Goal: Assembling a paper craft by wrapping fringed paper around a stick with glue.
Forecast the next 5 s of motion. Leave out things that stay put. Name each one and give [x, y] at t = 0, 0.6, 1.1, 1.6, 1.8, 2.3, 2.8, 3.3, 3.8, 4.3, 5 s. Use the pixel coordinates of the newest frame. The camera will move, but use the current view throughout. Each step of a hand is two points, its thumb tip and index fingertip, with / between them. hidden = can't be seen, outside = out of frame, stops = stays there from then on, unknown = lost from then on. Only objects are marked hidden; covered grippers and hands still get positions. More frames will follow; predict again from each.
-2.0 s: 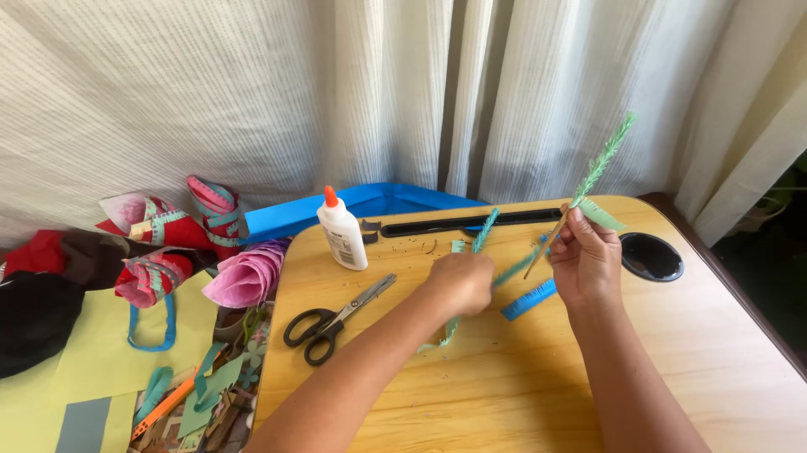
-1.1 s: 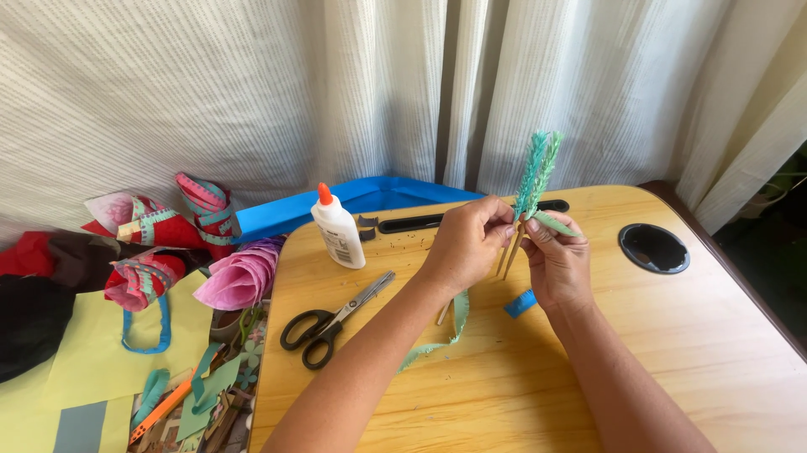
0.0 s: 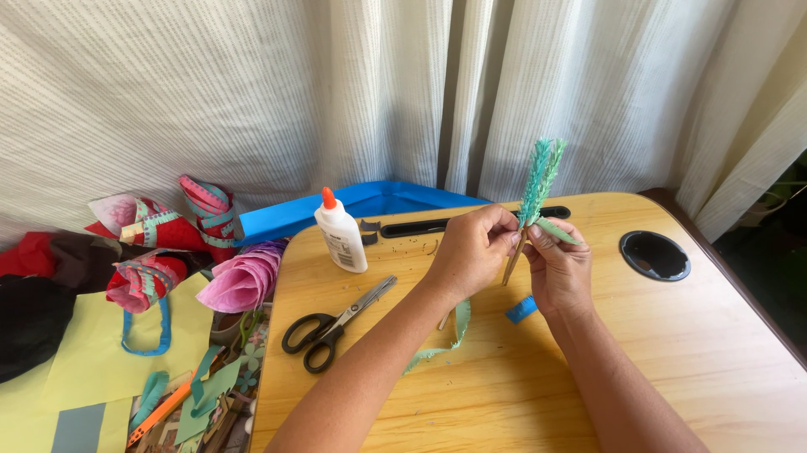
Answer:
light green fringed paper stick: [536, 211] [558, 202] [577, 196] [560, 203] [558, 202] [558, 203] [556, 206] [515, 240] [503, 248] stops
teal fringed paper stick: [527, 209] [508, 231] [511, 239] [525, 206] [528, 206] [526, 211] [519, 276] [515, 260] [511, 239] stops
left hand: [517, 234]/[516, 237] [505, 245]/[505, 240] [508, 251]/[503, 227] [520, 233]/[512, 203] [522, 234]/[515, 204] [520, 238]/[516, 205] [522, 251]/[529, 248] [512, 299]/[499, 296] [494, 314]/[484, 313] [488, 316]/[492, 313] [485, 314]/[509, 310]
right hand: [533, 231]/[542, 224] [551, 221]/[567, 204] [570, 213]/[586, 201] [554, 220]/[571, 203] [553, 221]/[571, 203] [553, 220]/[574, 204] [553, 224]/[573, 207] [514, 260]/[522, 240] [506, 272]/[495, 273] [506, 270]/[493, 280] [510, 272]/[515, 248]

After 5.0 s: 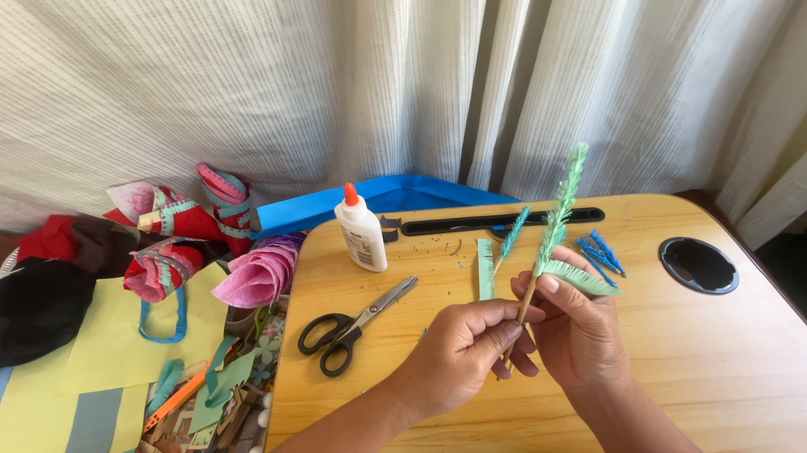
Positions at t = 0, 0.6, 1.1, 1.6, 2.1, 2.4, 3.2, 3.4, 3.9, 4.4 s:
light green fringed paper stick: [546, 254] [550, 261] [546, 257] [539, 257] [541, 258] [539, 257] [537, 257] [538, 256] [533, 259] [526, 260]
left hand: [518, 325]/[545, 322] [528, 333]/[541, 336] [524, 327]/[549, 315] [521, 325]/[545, 325] [521, 325]/[548, 325] [521, 322]/[549, 322] [525, 325]/[519, 327] [526, 325]/[529, 322] [521, 330]/[524, 329] [529, 334]/[520, 337]
right hand: [545, 280]/[551, 253] [550, 287]/[515, 232] [546, 273]/[524, 257] [542, 275]/[555, 283] [542, 271]/[549, 276] [542, 271]/[557, 280] [536, 281]/[566, 233] [538, 279]/[566, 231] [533, 282]/[568, 228] [531, 285]/[574, 226]

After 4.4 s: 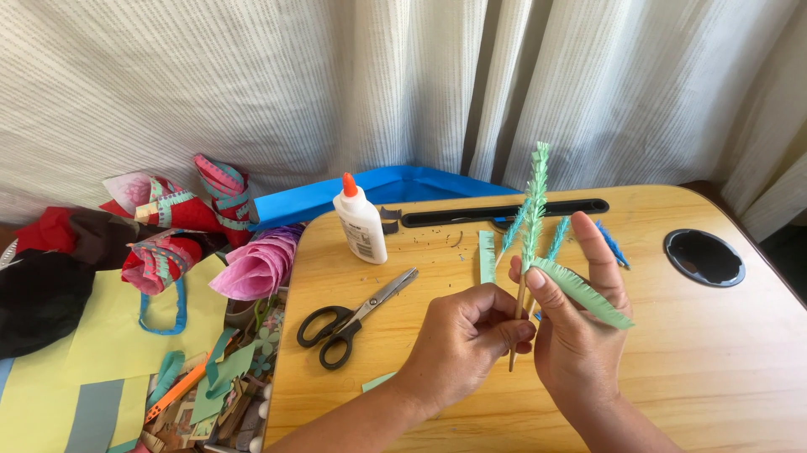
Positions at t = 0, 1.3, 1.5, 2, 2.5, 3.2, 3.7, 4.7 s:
left hand: [531, 327]/[521, 329] [527, 321]/[518, 326] [527, 322]/[517, 328] [529, 321]/[510, 327] [526, 324]/[534, 323] [523, 317]/[511, 329] [530, 322]/[502, 331] [522, 320]/[513, 331]
right hand: [533, 277]/[578, 216] [531, 269]/[576, 211] [531, 269]/[581, 212] [532, 272]/[586, 214] [538, 266]/[582, 210] [528, 273]/[592, 212] [525, 277]/[593, 214] [534, 263]/[601, 207]

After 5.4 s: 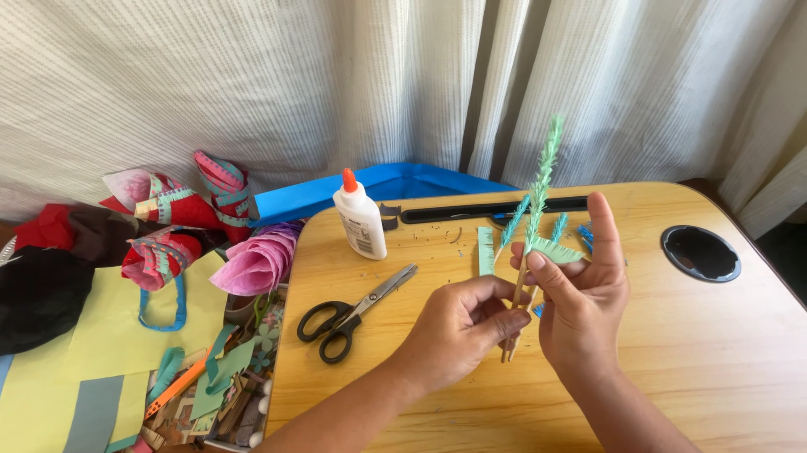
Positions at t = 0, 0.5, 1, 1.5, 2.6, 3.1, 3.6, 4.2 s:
light green fringed paper stick: [532, 234] [527, 231] [530, 232] [529, 233] [537, 232] [539, 229] [564, 227] [583, 245]
left hand: [528, 316]/[529, 309] [521, 307]/[513, 324] [521, 308]/[509, 317] [527, 312]/[500, 319] [518, 302]/[492, 310] [509, 296]/[524, 300] [503, 294]/[517, 262] [510, 303]/[546, 286]
right hand: [535, 259]/[596, 197] [533, 255]/[609, 197] [530, 259]/[608, 202] [537, 257]/[606, 200] [534, 258]/[609, 203] [531, 261]/[597, 198] [536, 262]/[569, 241] [541, 277]/[537, 295]

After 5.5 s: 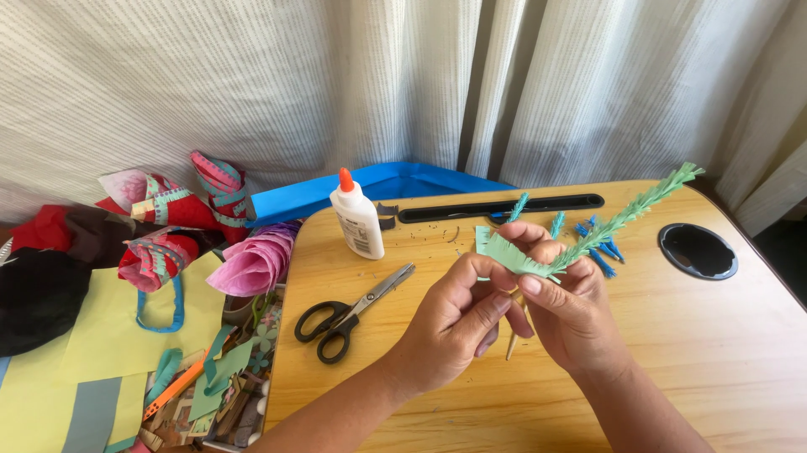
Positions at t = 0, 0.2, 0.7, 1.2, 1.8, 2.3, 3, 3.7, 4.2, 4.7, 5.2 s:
light green fringed paper stick: [577, 252] [583, 257] [587, 260] [590, 258] [594, 267] [600, 274] [601, 275] [610, 275] [626, 351] [570, 380] [518, 328]
left hand: [508, 296]/[507, 294] [518, 310]/[520, 288] [515, 303]/[512, 302] [516, 305]/[509, 303] [517, 309]/[515, 307] [518, 309]/[509, 307] [516, 309]/[507, 303] [513, 304]/[511, 275] [531, 340]/[536, 320] [526, 346]/[519, 346] [360, 204]/[359, 199]
right hand: [526, 282]/[533, 272] [526, 288]/[541, 292] [520, 292]/[530, 286] [520, 288]/[523, 288] [524, 295]/[523, 306] [523, 297]/[527, 291] [523, 297]/[526, 287] [525, 299]/[534, 287] [554, 353]/[564, 340] [561, 366]/[555, 369] [527, 285]/[522, 305]

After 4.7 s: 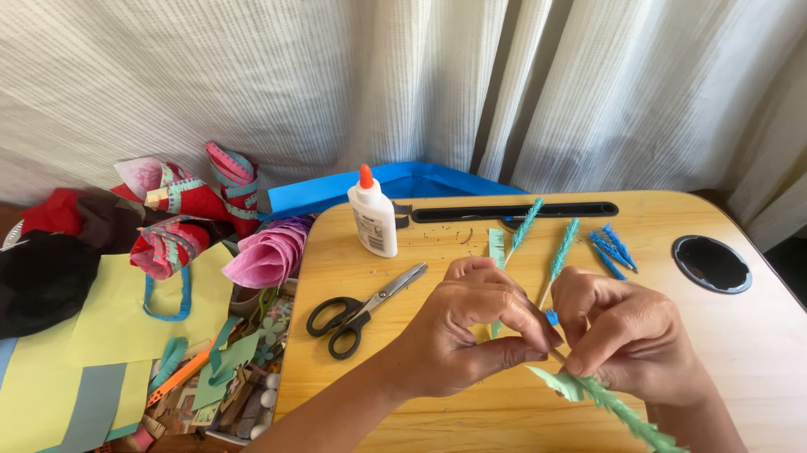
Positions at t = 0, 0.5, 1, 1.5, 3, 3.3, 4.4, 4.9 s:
light green fringed paper stick: [593, 389] [536, 334] [505, 329] [507, 328] [503, 332] stops
white glue bottle with orange cap: [375, 218] [375, 218] [377, 225] [405, 206] [429, 211] [431, 213] [423, 210] [415, 203]
left hand: [547, 353]/[541, 352] [381, 203]/[381, 198] [338, 176]/[384, 208] [398, 216]/[362, 154] [450, 241]/[427, 202] [453, 242]/[428, 206] [446, 241]/[421, 197] [437, 234]/[413, 191]
right hand: [585, 374]/[577, 377] [546, 291]/[541, 311] [517, 290]/[512, 311] [513, 295]/[511, 308] [506, 303]/[508, 310] [504, 305]/[506, 311] stops

